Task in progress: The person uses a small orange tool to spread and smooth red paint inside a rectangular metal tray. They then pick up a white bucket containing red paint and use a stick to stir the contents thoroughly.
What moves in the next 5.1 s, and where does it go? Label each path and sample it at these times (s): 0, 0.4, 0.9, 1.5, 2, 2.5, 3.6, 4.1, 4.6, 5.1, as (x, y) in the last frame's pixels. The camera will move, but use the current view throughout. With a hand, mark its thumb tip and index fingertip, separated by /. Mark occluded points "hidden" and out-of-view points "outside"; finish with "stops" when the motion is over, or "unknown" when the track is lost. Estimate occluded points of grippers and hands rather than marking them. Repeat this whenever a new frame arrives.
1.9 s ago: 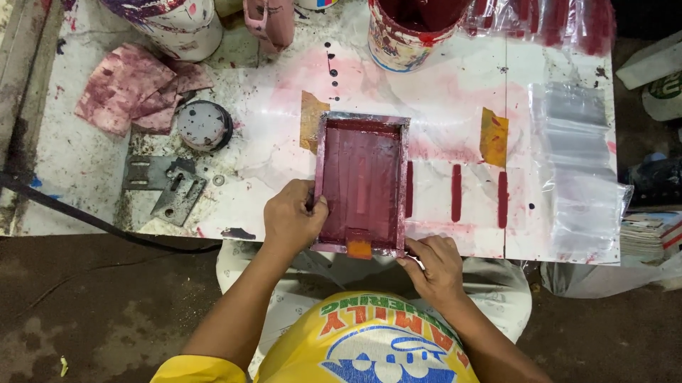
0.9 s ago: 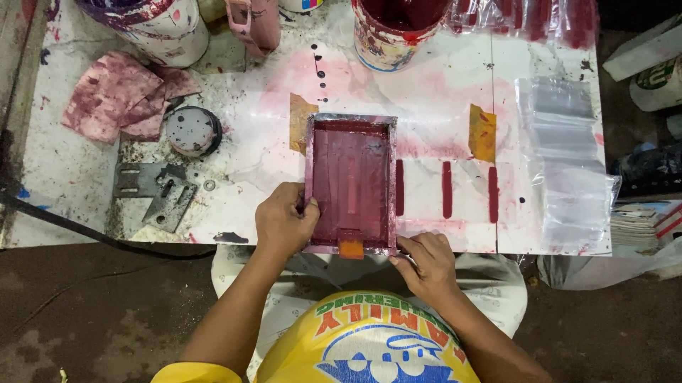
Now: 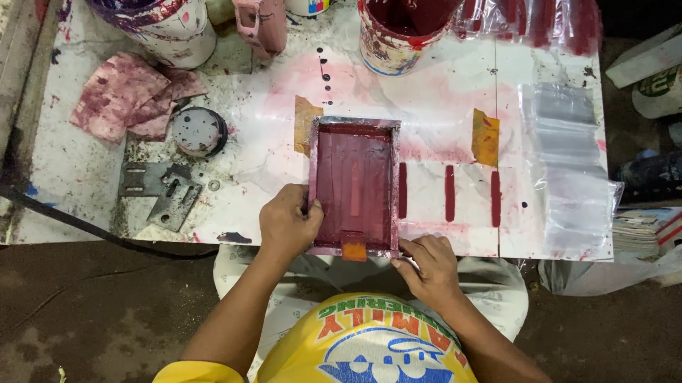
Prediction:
left hand: (314, 205)/(308, 195) (314, 204)/(309, 196) (316, 205)/(310, 196) (315, 205)/(309, 196) (317, 205)/(310, 197) (314, 206)/(308, 204) (317, 208)/(312, 201) (316, 207)/(312, 199) (317, 206)/(316, 178) (329, 210)/(317, 177)

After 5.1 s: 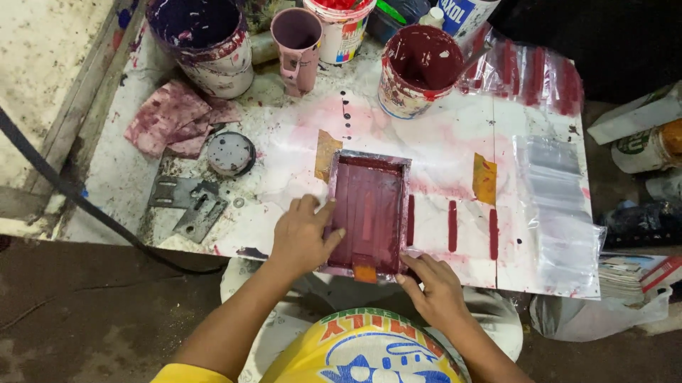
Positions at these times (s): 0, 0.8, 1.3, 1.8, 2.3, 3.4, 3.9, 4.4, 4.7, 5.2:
white bucket of dark red paint: (419, 70) (419, 70) (419, 70) (419, 70) (421, 73) (430, 214) (420, 231) (409, 226) stops
paint-covered stirring stick: (469, 62) (469, 62) (469, 62) (469, 62) (471, 67) (475, 274) (467, 299) (451, 307) (467, 296) (442, 312)
left hand: (342, 231)/(332, 200) (346, 276)/(335, 204) (325, 214)/(334, 187) (372, 138)/(367, 112) (383, 94)/(383, 81) (369, 191)/(408, 183) (352, 207)/(395, 189) (348, 205)/(385, 183) (348, 205)/(382, 183) (347, 205)/(369, 182)
right hand: (400, 279)/(403, 256) (393, 273)/(399, 258) (415, 267)/(416, 246) (456, 142)/(463, 125) (432, 113)/(441, 81) (442, 239)/(444, 227) (449, 248)/(461, 213) (434, 312)/(439, 285) (455, 294)/(458, 278) (437, 305)/(430, 285)

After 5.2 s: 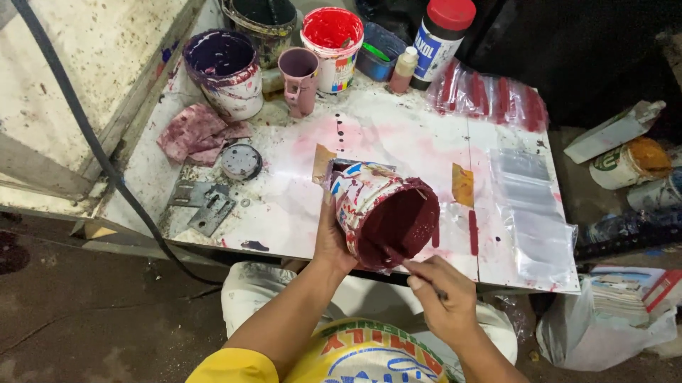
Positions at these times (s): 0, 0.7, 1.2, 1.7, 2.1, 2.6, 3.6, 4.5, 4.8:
paint-covered stirring stick: (407, 266) (404, 257) (421, 248) (415, 258) (425, 242) (409, 248) (409, 252) (419, 242) (418, 248)
right hand: (412, 277)/(406, 262) (409, 276)/(402, 259) (420, 267)/(418, 251) (424, 276)/(414, 263) (431, 264)/(425, 247) (408, 267)/(404, 248) (408, 269)/(403, 255) (422, 266)/(420, 249) (425, 273)/(420, 256)

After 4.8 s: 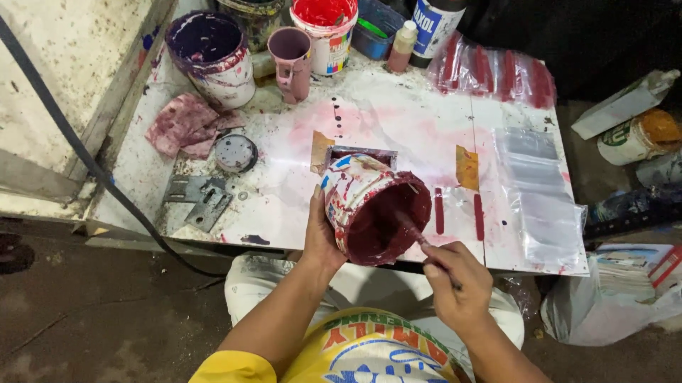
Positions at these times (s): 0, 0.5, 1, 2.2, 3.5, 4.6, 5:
paint-covered stirring stick: (422, 243) (406, 258) (423, 244) (413, 237) (412, 257) (412, 241) (409, 248)
right hand: (430, 265)/(425, 247) (415, 276)/(403, 269) (434, 267)/(441, 258) (507, 267)/(516, 249) (430, 276)/(425, 263) (422, 268)/(419, 254) (420, 275)/(414, 262)

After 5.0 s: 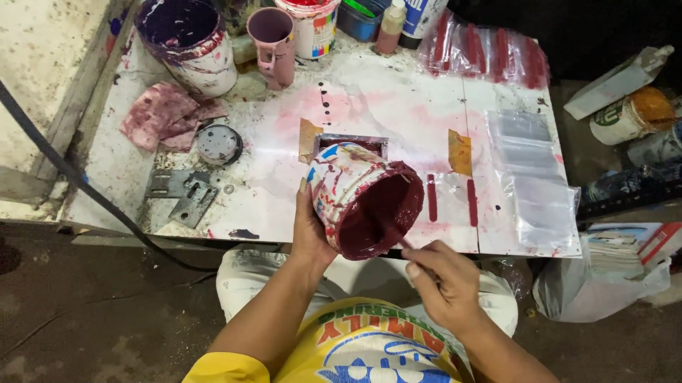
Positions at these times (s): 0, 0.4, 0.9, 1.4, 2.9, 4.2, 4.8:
left hand: (306, 181)/(337, 173) (306, 181)/(336, 176) (306, 179)/(340, 171) (304, 182)/(338, 176) (304, 181)/(337, 174) (304, 177)/(338, 171) (310, 168)/(343, 163)
right hand: (412, 268)/(406, 255) (424, 272)/(415, 257) (421, 258)/(416, 241) (429, 268)/(419, 252) (416, 271)/(405, 258) (421, 264)/(412, 251) (415, 259)/(405, 246)

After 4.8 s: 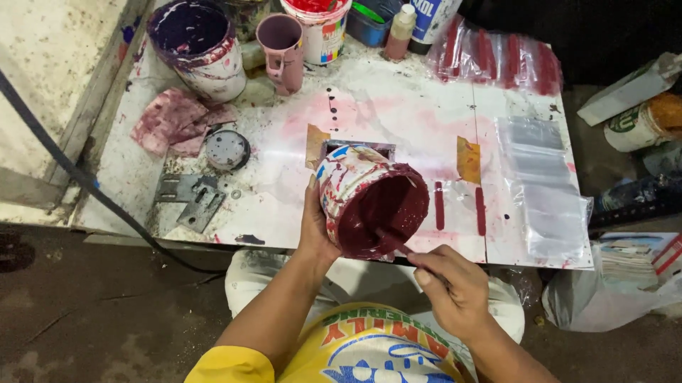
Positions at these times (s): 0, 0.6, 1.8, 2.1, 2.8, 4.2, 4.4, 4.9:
white bucket of dark red paint: (372, 202) (377, 174) (393, 188) (391, 191) (385, 190) (386, 192) (383, 189) (382, 182)
paint-covered stirring stick: (403, 249) (409, 215) (415, 226) (423, 233) (431, 215) (418, 229) (427, 217) (408, 216)
left hand: (316, 176)/(350, 170) (325, 147)/(357, 151) (337, 160)/(372, 162) (335, 164)/(367, 166) (326, 166)/(363, 161) (331, 168)/(365, 167) (327, 164)/(362, 164) (331, 154)/(363, 162)
right hand: (420, 270)/(411, 256) (417, 238)/(412, 225) (434, 256)/(431, 236) (439, 262)/(438, 247) (448, 259)/(446, 240) (429, 247)/(423, 236) (446, 246)/(443, 231) (426, 233)/(419, 222)

